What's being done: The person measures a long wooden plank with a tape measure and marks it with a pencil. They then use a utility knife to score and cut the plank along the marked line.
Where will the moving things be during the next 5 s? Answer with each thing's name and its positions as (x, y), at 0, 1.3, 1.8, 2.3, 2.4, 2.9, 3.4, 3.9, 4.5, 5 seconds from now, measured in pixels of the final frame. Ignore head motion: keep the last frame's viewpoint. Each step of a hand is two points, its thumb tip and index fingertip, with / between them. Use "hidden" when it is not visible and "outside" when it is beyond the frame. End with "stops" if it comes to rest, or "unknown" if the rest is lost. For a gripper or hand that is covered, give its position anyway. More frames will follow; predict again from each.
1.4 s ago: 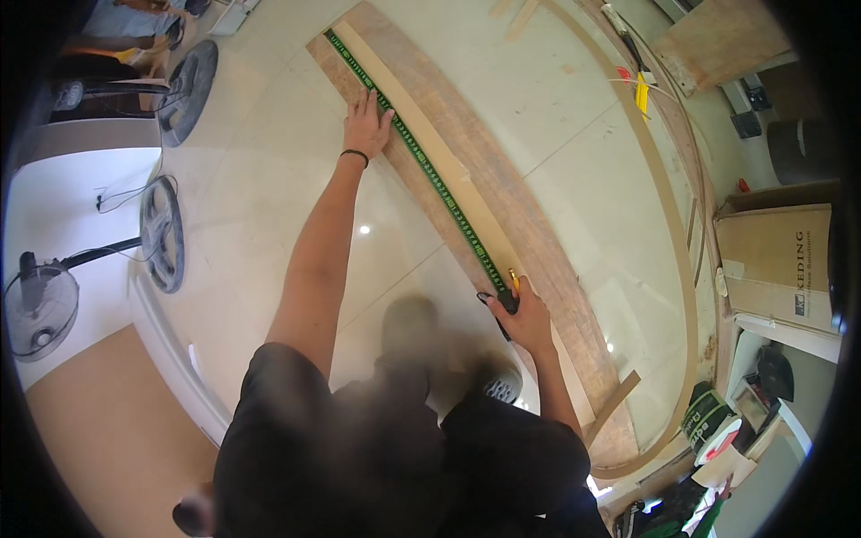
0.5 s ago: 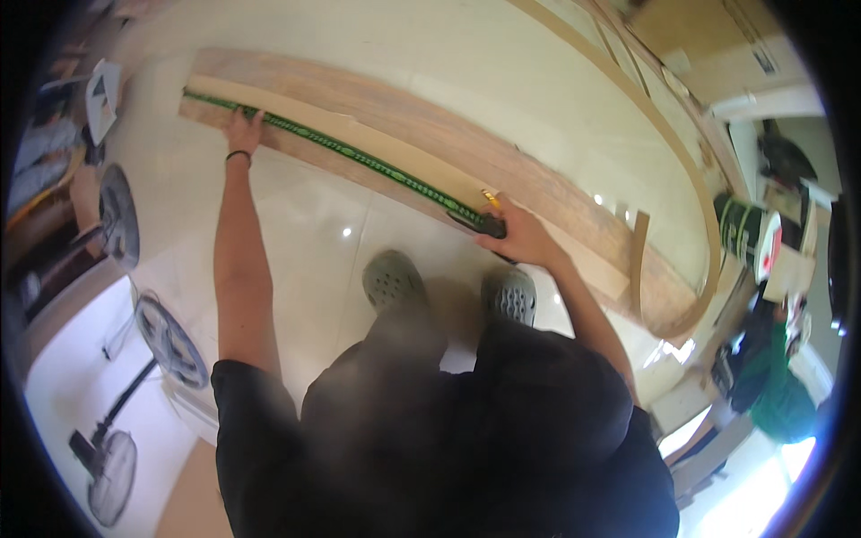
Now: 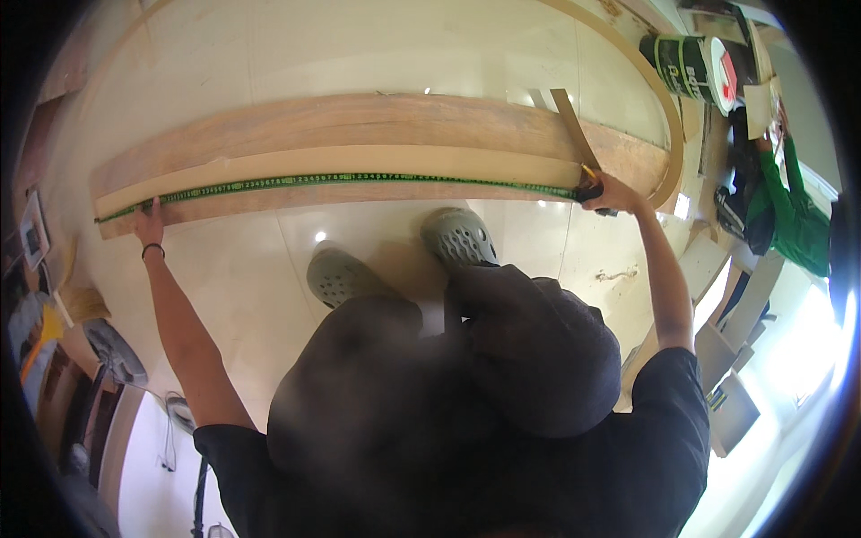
black tape measure with green blade: (588, 191) (591, 190) (595, 188) (604, 195) (602, 197) (589, 206) (594, 202) (591, 207) (514, 226) (511, 480)
yellow pencil: (589, 174) (593, 172) (635, 168) (602, 206) (602, 201) (616, 197) (612, 191) (608, 186) (595, 203) (542, 267)
left hand: (156, 197)/(139, 203) (167, 194)/(137, 197) (166, 193)/(136, 197) (167, 191)/(139, 192) (172, 190)/(149, 187) (184, 184)/(146, 193) (187, 182)/(149, 192) (162, 192)/(152, 191) (99, 213)/(98, 207) (35, 322)/(35, 310)
right hand: (584, 209)/(583, 187) (591, 201)/(597, 175) (623, 166)/(620, 165) (591, 199)/(589, 192) (592, 203)/(592, 194) (609, 203)/(618, 186) (603, 198)/(610, 173) (606, 197)/(613, 175) (550, 213)/(547, 182) (510, 356)/(511, 294)

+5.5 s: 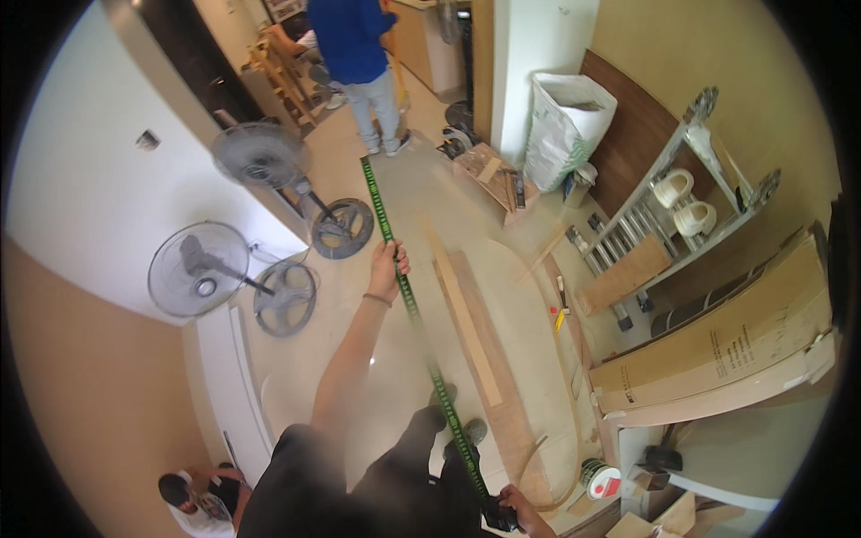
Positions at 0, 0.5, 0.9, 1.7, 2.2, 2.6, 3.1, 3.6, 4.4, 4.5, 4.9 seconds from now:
black tape measure with green blade: (499, 515) (475, 442) (395, 246) (367, 93) (348, 65) (303, 65) (290, 63) (289, 61) (299, 58) (300, 57) (307, 55)
yellow pencil: hidden hidden hidden (367, 87) (348, 62) (301, 62) (292, 60) (290, 56) (299, 54) (300, 54) (306, 52)
left hand: (393, 241)/(399, 243) (396, 266)/(405, 269) (382, 225)/(391, 227) (347, 88)/(351, 92) (315, 67)/(318, 69) (279, 75)/(280, 77) (276, 75)/(277, 80) (289, 128)/(289, 131) (277, 127)/(279, 130) (279, 127)/(281, 130) (287, 124)/(288, 128)
right hand: (502, 498)/(501, 495) (475, 417)/(483, 417) (388, 227)/(398, 228) (361, 93)/(367, 90) (343, 66)/(347, 65) (297, 64)/(302, 65) (285, 64)/(292, 64) (285, 64)/(290, 57) (295, 61)/(299, 56) (297, 60)/(301, 55) (303, 59)/(307, 54)

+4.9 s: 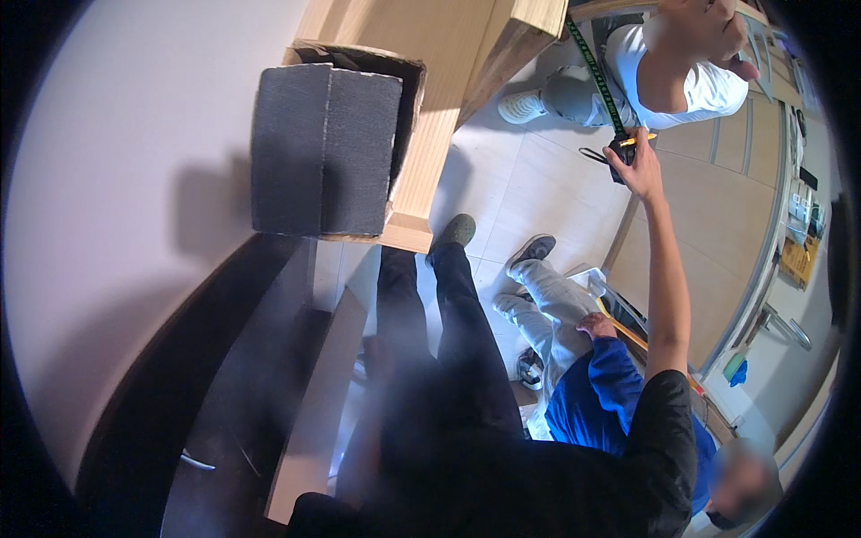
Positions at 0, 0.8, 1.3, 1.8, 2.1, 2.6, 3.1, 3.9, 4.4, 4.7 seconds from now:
black tape measure with green blade: (623, 155) (594, 113) (613, 225) (666, 252) (671, 227) (670, 223) (670, 224) (663, 261) (619, 115) (583, 62)
yellow pencil: (638, 139) (617, 89) (628, 219) (683, 244) (688, 211) (689, 204) (689, 207) (688, 255) (637, 101) (604, 47)
left hand: (386, 339)/(384, 339) (393, 339)/(392, 339) (398, 327)/(396, 325) (442, 336)/(441, 335) (440, 343)/(439, 341) (440, 347)/(439, 345) (439, 348)/(438, 346) (437, 347)/(438, 345) (436, 345)/(435, 343) (431, 345)/(429, 343)
right hand: (606, 147)/(629, 133) (576, 91)/(611, 91) (593, 223)/(623, 193) (648, 272)/(668, 222) (653, 245)/(673, 193) (651, 238)/(673, 189) (651, 238)/(674, 190) (645, 269)/(675, 228) (599, 109)/(632, 101) (562, 52)/(600, 50)

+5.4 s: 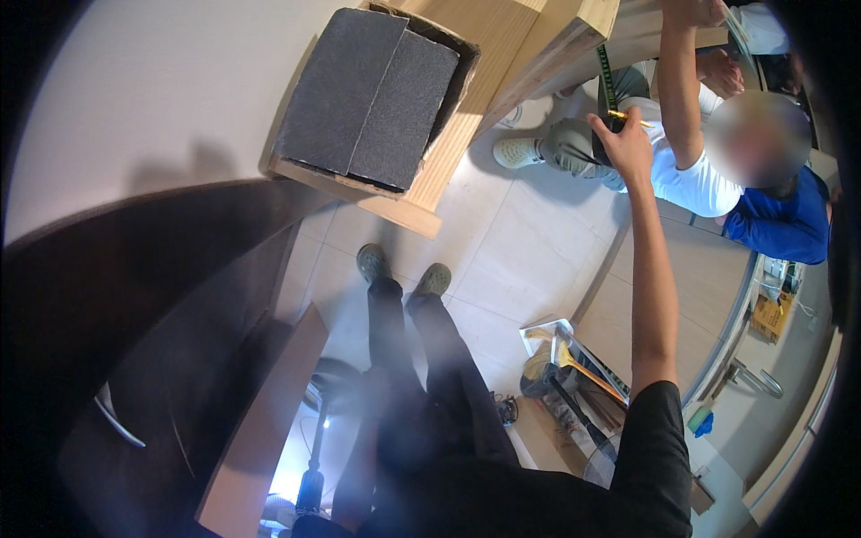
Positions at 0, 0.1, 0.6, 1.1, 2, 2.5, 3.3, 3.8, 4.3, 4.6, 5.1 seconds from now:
black tape measure with green blade: (609, 132) (611, 132) (617, 136) (619, 149) (629, 257) (594, 520) (468, 525) (472, 537) outside (378, 537) (343, 533)
yellow pencil: (628, 118) (630, 118) (636, 123) (639, 135) (650, 235) (604, 488) (464, 537) outside outside outside outside
left hand: (382, 372)/(381, 370) (381, 372)/(380, 370) (381, 369)/(381, 369) (381, 371)/(381, 370) (401, 356)/(401, 355) (685, 320)/(645, 346) (481, 520)/(467, 513) outside outside outside (351, 533)/(347, 533)
right hand: (592, 118)/(625, 120) (594, 118)/(627, 119) (599, 122)/(631, 124) (603, 133)/(634, 135) (620, 242)/(641, 235) (570, 514)/(595, 483) (482, 535)/(467, 534) outside outside outside outside

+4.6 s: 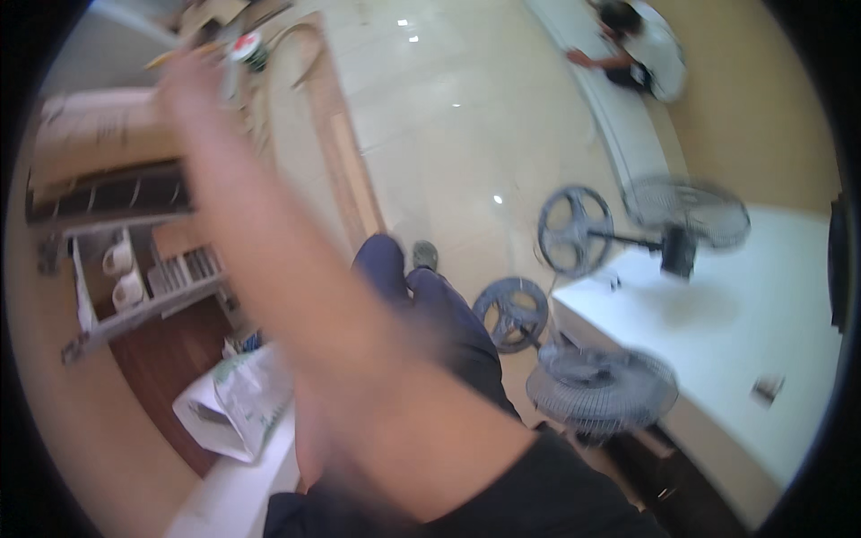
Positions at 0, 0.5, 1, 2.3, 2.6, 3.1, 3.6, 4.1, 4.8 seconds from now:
black tape measure with green blade: (377, 349) (353, 199) (398, 158) (395, 187) (403, 189) (416, 187) (412, 192) (402, 204) (396, 218)
yellow pencil: (178, 55) (346, 46) (344, 112) (325, 41) (333, 40) (339, 105) (328, 124) (318, 119) (325, 115)
straight light wood strip: (355, 175) (355, 175) (355, 175) (322, 172) (356, 159) (358, 157) (347, 171) (334, 163) (337, 148)
left hand: (292, 309)/(303, 307) (329, 197)/(337, 192) (384, 175)/(389, 168) (384, 200)/(385, 195) (393, 202)/(394, 196) (408, 200)/(408, 194) (404, 202)/(405, 199) (390, 215)/(391, 211) (391, 235)/(391, 229)
right hand: (172, 83)/(197, 46) (348, 59)/(345, 48) (348, 107)/(344, 113) (326, 43)/(321, 47) (340, 46)/(330, 45) (344, 105)/(334, 106) (340, 124)/(329, 128) (332, 118)/(319, 126) (340, 110)/(322, 122)

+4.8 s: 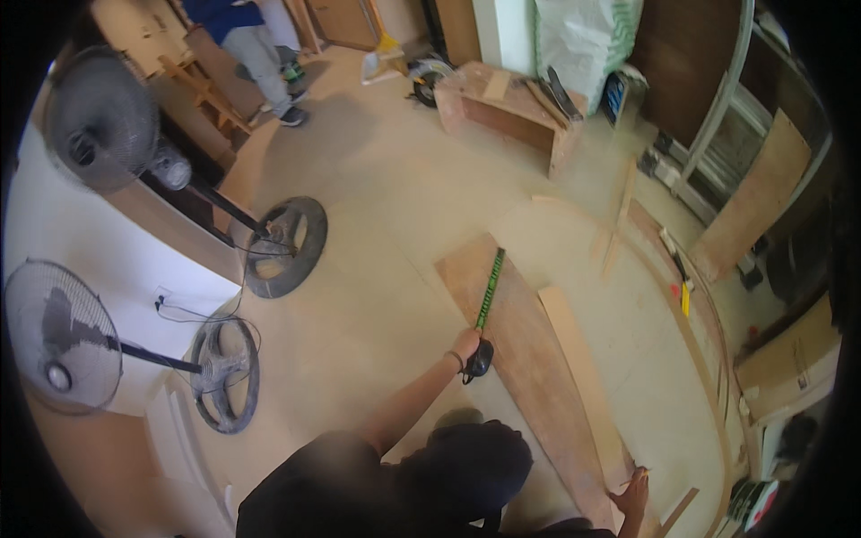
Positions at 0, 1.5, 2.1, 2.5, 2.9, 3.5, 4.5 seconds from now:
black tape measure with green blade: (478, 356) (510, 359) (468, 360) (497, 375) (522, 358) (516, 353) (463, 390)
yellow pencil: (638, 476) (658, 537) (629, 523) (618, 514) (629, 499) (607, 419) (566, 357)
straight light wood strip: (604, 430) (555, 497) (525, 451) (561, 462) (595, 448) (591, 422) (595, 445)
long curved edging strip: (697, 370) (716, 401) (708, 359) stops
left hand: (478, 326)/(481, 336) (530, 337)/(526, 333) (481, 326)/(477, 329) (509, 339)/(503, 344) (533, 327)/(527, 333) (521, 321)/(517, 328) (487, 368)/(481, 382)
right hand: (613, 492)/(640, 465) (652, 537)/(666, 534) (617, 523)/(638, 515) (597, 516)/(615, 510) (616, 501)/(637, 486) (595, 417)/(611, 403) (547, 359)/(566, 341)

